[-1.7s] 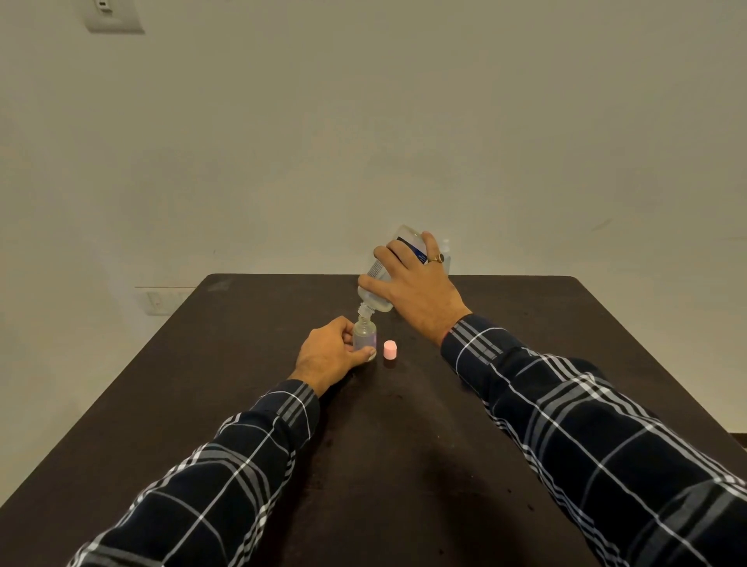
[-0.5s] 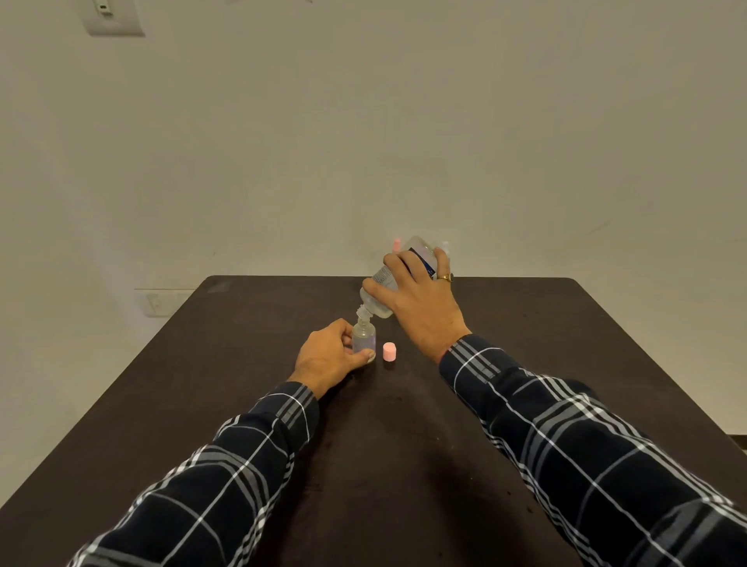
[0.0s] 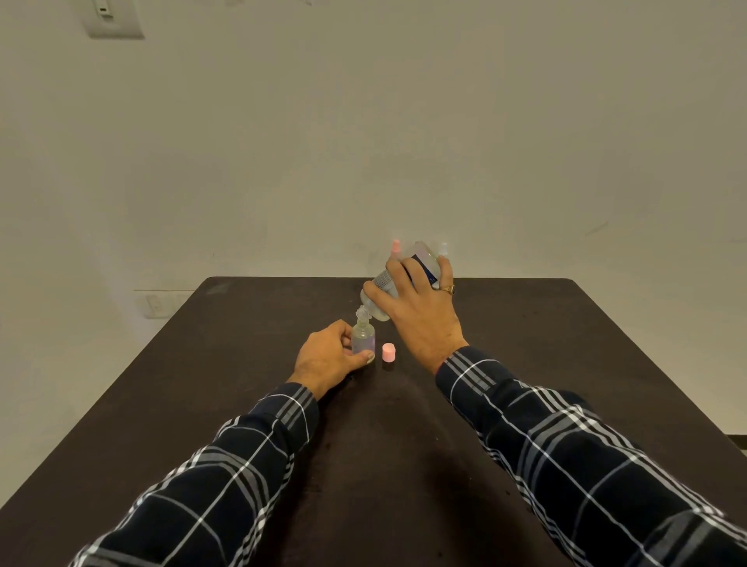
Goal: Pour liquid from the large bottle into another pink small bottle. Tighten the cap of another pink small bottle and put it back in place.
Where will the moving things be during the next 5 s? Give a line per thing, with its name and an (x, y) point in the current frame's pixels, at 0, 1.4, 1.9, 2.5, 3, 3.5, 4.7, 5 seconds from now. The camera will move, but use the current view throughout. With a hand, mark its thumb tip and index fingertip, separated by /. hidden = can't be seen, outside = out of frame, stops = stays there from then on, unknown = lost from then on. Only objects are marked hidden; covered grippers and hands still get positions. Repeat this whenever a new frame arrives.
large clear bottle with blue label: (399, 281) (400, 281) (400, 281) (401, 283) (399, 280) (415, 305) (450, 307) (450, 307)
pink screw cap: (389, 352) (389, 352) (389, 352) (389, 352) (389, 352) (389, 352) (389, 352) (384, 333)
right hand: (411, 317)/(381, 283) (409, 322)/(379, 285) (410, 323)/(381, 285) (410, 326)/(381, 286) (410, 320)/(380, 285) (415, 328)/(420, 282) (391, 351)/(394, 331) (383, 335)/(381, 321)

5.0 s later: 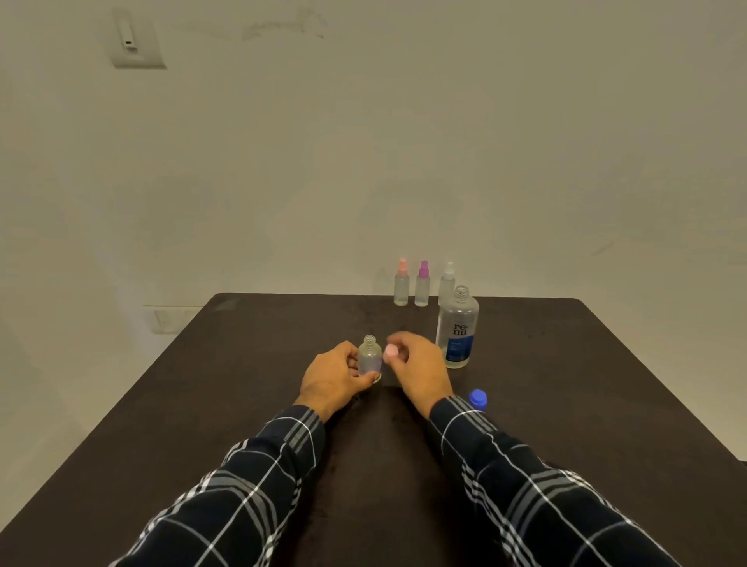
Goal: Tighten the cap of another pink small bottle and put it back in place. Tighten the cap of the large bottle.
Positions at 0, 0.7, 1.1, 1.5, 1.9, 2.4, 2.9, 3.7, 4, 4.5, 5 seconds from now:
large clear bottle with blue label: (458, 330) (458, 330) (458, 330) (458, 330) (458, 330) (458, 330) (458, 328) (457, 327) (456, 328) (459, 328) (487, 337)
small clear bottle with purple label: (370, 359) (369, 360) (369, 359) (369, 360) (369, 361) (370, 361) (371, 359) (379, 291) (381, 291) (388, 293) (388, 293)
pink screw cap: (391, 352) (369, 338) (370, 336) (370, 337) (369, 337) (370, 338) (370, 333) (378, 273) (381, 274) (388, 274) (388, 274)
left hand: (379, 376)/(363, 363) (377, 377)/(362, 364) (378, 376)/(361, 365) (377, 376)/(360, 364) (378, 377)/(361, 365) (378, 378)/(362, 365) (380, 372)/(362, 360) (385, 299)/(373, 299) (388, 302)/(371, 301) (430, 362)/(428, 346) (487, 408)/(485, 378)
right hand: (389, 355)/(388, 340) (377, 339)/(361, 326) (372, 343)/(354, 320) (366, 338)/(360, 321) (367, 344)/(361, 323) (398, 335)/(422, 310) (441, 320)/(474, 293) (446, 324)/(466, 295) (444, 325)/(464, 295) (448, 323)/(465, 296) (480, 332)/(497, 301)

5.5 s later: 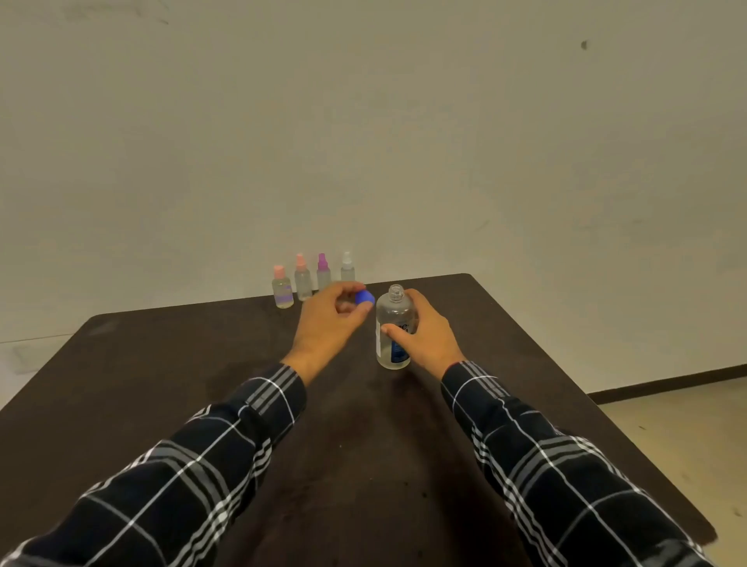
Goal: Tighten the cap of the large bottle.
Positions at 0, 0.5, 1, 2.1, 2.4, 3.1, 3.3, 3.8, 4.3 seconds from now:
large clear bottle with blue label: (396, 330) (396, 333) (398, 334) (396, 333) (396, 334) (396, 334) (395, 334) (395, 332) (404, 287)
blue screw cap: (364, 299) (395, 289) (397, 288) (397, 290) (397, 289) (396, 287) (396, 289) (395, 288) (405, 251)
left hand: (369, 303)/(364, 284) (403, 293)/(394, 278) (402, 291)/(403, 275) (397, 289)/(397, 281) (402, 291)/(398, 271) (409, 288)/(405, 278) (397, 292)/(409, 280) (397, 291)/(402, 278) (331, 329)/(332, 301)
right hand: (385, 327)/(398, 297) (383, 329)/(395, 299) (385, 329)/(398, 297) (382, 329)/(396, 296) (385, 329)/(402, 294) (384, 330)/(403, 290) (385, 329)/(400, 295) (383, 328)/(398, 295) (392, 286)/(414, 257)

